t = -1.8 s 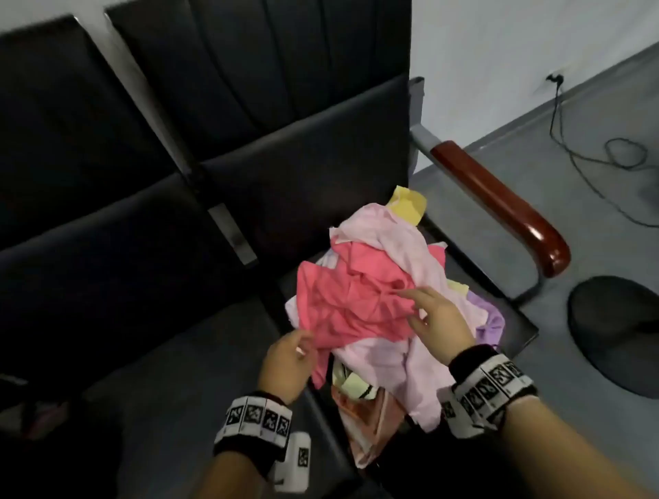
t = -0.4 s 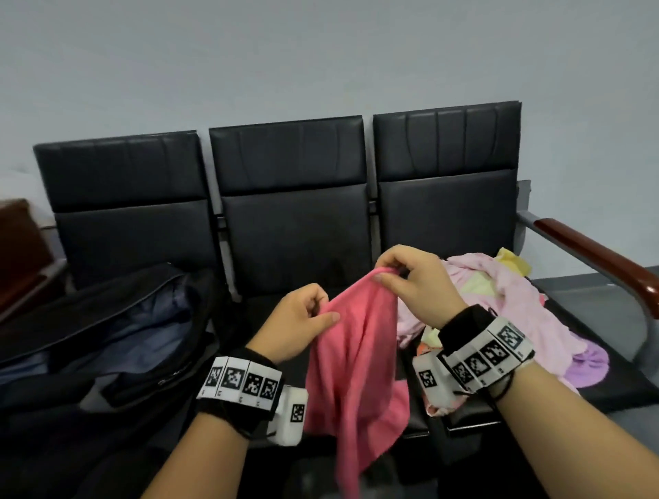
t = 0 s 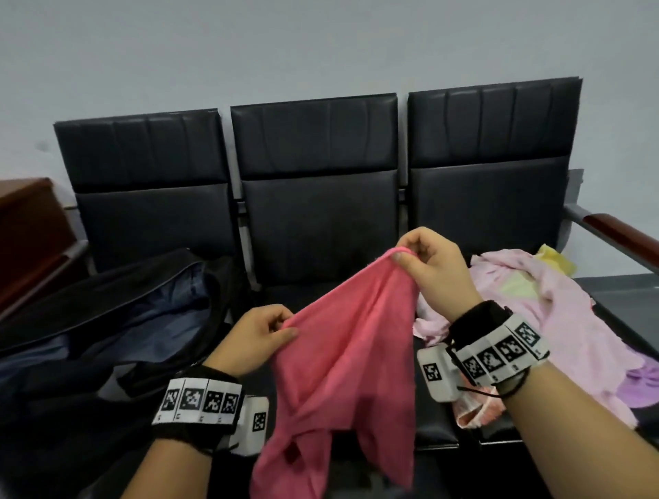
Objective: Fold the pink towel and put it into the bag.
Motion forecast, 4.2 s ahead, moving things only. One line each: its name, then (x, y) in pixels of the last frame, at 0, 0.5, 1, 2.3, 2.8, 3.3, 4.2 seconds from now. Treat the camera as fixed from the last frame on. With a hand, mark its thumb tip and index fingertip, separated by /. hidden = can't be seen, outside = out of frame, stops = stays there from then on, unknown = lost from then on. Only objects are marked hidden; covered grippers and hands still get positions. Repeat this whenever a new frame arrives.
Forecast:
bright pink towel: (350, 365) (333, 334) (328, 327) (317, 329) (336, 348) (320, 367) (320, 377)
left hand: (297, 334)/(293, 335) (242, 318)/(242, 320) (277, 278)/(285, 256) (233, 269)/(242, 267) (307, 315)/(322, 294) (308, 320)/(311, 311) (315, 333)/(323, 318)
right hand: (394, 254)/(397, 254) (422, 214)/(426, 218) (330, 265)/(332, 269) (390, 278)/(378, 270) (346, 319)/(339, 319) (314, 328)/(316, 328) (310, 328)/(311, 329)

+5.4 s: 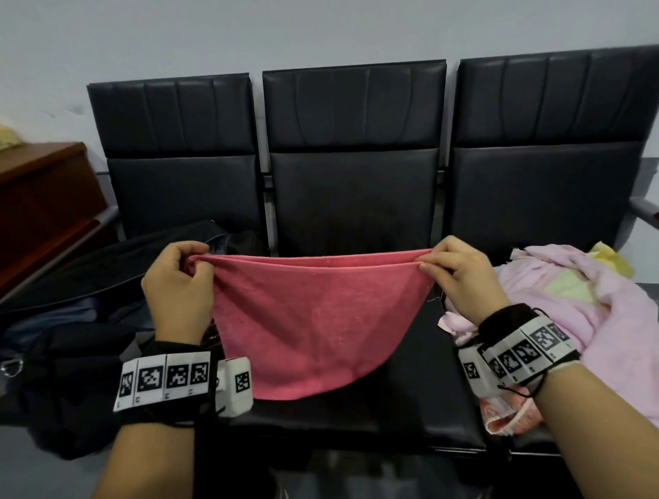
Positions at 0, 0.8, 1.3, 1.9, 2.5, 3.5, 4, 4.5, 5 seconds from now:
bright pink towel: (314, 321) (328, 307) (340, 256) (352, 327) (361, 365) (363, 364) (366, 362) (335, 361) (333, 361)
left hand: (198, 263)/(207, 249) (184, 258)/(198, 252) (231, 217)/(242, 208) (260, 328)/(266, 322) (273, 336)/(276, 328) (283, 367)/(290, 358) (302, 354)/(308, 347) (306, 347)/(309, 347) (296, 373)/(310, 351)
right hand: (423, 265)/(415, 262) (450, 219)/(453, 225) (439, 187)/(435, 186) (455, 308)/(455, 316) (450, 328)/(449, 330) (429, 358)/(438, 364) (418, 334)/(412, 323) (321, 346)/(323, 330) (359, 363)/(343, 351)

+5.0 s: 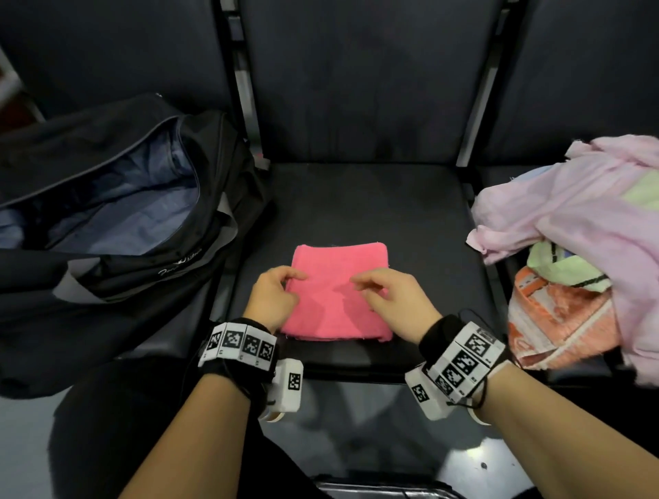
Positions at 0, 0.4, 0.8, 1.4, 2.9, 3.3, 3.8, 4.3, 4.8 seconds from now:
bright pink towel: (338, 291) (337, 289) (340, 281) (347, 288) (366, 303) (363, 302) (281, 247) (154, 205) (175, 206)
black duffel bag: (118, 231) (118, 231) (118, 231) (118, 231) (118, 231) (118, 231) (118, 231) (118, 231) (80, 254)
left hand: (291, 302)/(308, 278) (285, 304)/(303, 281) (350, 320)/(339, 310) (308, 311)/(324, 302) (325, 291)/(325, 289) (352, 314)/(355, 247) (289, 249)/(284, 207) (135, 193)/(134, 197) (177, 206)/(168, 217)
right hand: (370, 294)/(350, 281) (363, 330)/(347, 323) (374, 331)/(360, 327) (394, 331)/(372, 315) (395, 292)/(405, 275) (369, 296)/(369, 266) (267, 210)/(237, 167) (171, 138)/(153, 113) (199, 132)/(200, 117)

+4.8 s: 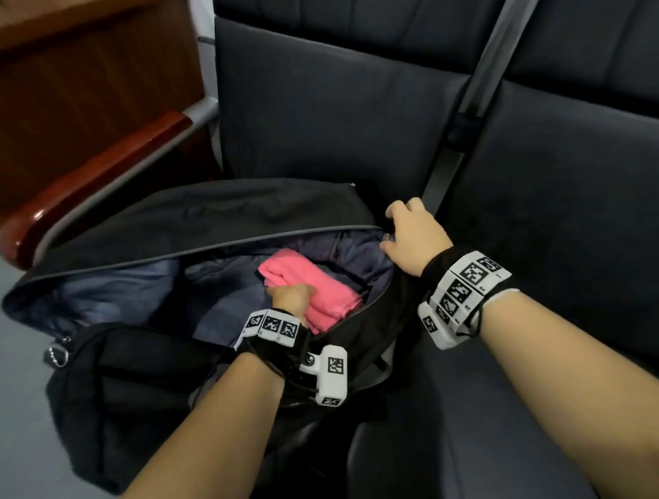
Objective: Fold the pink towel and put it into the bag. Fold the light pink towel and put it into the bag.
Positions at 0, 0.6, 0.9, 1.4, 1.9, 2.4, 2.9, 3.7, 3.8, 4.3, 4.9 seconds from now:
bright pink towel: (311, 287) (327, 268) (355, 253) (372, 271) (352, 272) stops
black duffel bag: (206, 309) (216, 288) (234, 278) (249, 299) hidden hidden hidden hidden hidden hidden hidden
left hand: (316, 293)/(298, 293) (333, 278)/(332, 273) (356, 257)/(357, 250) (366, 259)/(359, 257) (512, 321)/(527, 307) outside outside unknown
right hand: (382, 241)/(388, 221) (392, 180)/(392, 182) (397, 177)/(395, 177) (416, 216)/(410, 215) (616, 371)/(607, 324) outside outside outside unknown

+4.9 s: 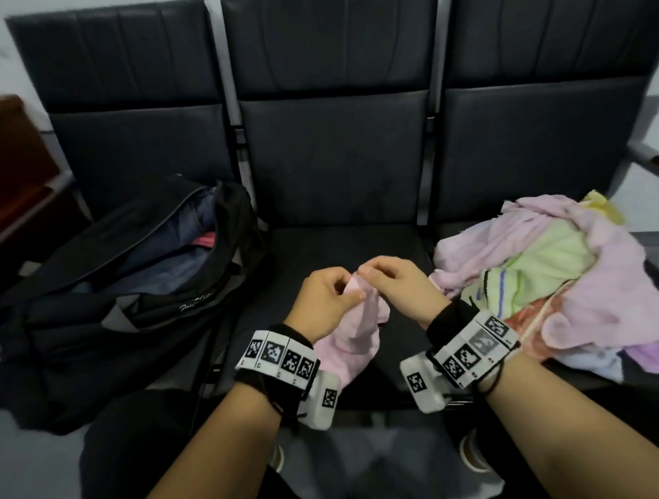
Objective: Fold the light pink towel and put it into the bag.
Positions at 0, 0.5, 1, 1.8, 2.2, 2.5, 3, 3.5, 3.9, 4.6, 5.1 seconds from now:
light pink towel: (353, 334) (353, 344) (331, 290) (339, 290) (338, 295) (347, 301) (351, 309) (346, 310) (306, 288) (317, 256) (323, 276)
left hand: (365, 290)/(357, 296) (370, 302)/(378, 294) (206, 224)/(211, 224) (154, 221)/(169, 218) (275, 210)/(287, 201) (330, 241)/(340, 229) (348, 256)/(363, 241) (318, 241)/(335, 232) (216, 193)/(231, 175) (175, 202)/(188, 188) (181, 202)/(198, 195)
right hand: (360, 268)/(356, 275) (368, 302)/(360, 296) (477, 202)/(460, 183) (496, 213)/(488, 193) (401, 244)/(383, 215) (376, 245)/(372, 245) (341, 249)/(349, 254) (339, 265)/(350, 274) (387, 306)/(392, 301) (419, 201)/(417, 200) (444, 177)/(436, 169)

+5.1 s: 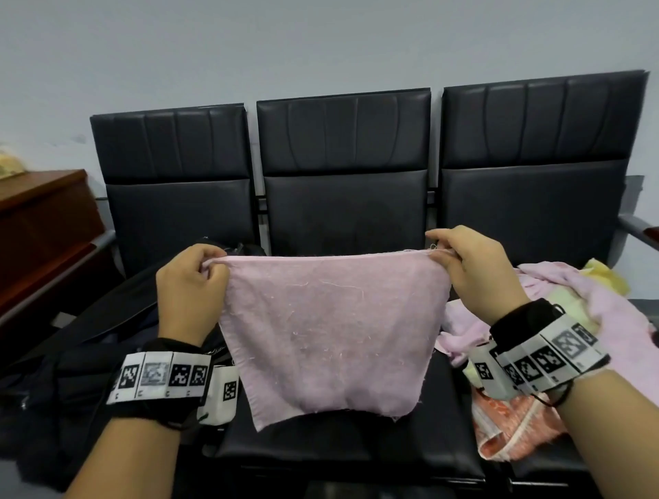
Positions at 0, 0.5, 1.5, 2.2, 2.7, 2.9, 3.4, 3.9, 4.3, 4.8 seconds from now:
light pink towel: (329, 334) (342, 272) (356, 380) (353, 379) (370, 395) (381, 397) (338, 393) (335, 392) (334, 392) (335, 384)
left hand: (211, 266)/(227, 260) (231, 234)/(246, 229) (270, 356)/(281, 350) (280, 376)/(284, 364) (290, 397)/(300, 391) (301, 397)/(310, 392) (311, 371)/(319, 374) (307, 397)/(306, 370) (302, 404)/(303, 374) (339, 425)/(340, 419)
right hand: (435, 250)/(428, 242) (441, 208)/(441, 211) (432, 341)/(430, 332) (414, 361)/(420, 365) (433, 373)/(438, 379) (442, 375)/(442, 376) (345, 365)/(340, 350) (357, 400)/(345, 385) (360, 435)/(346, 429) (368, 434)/(352, 430)

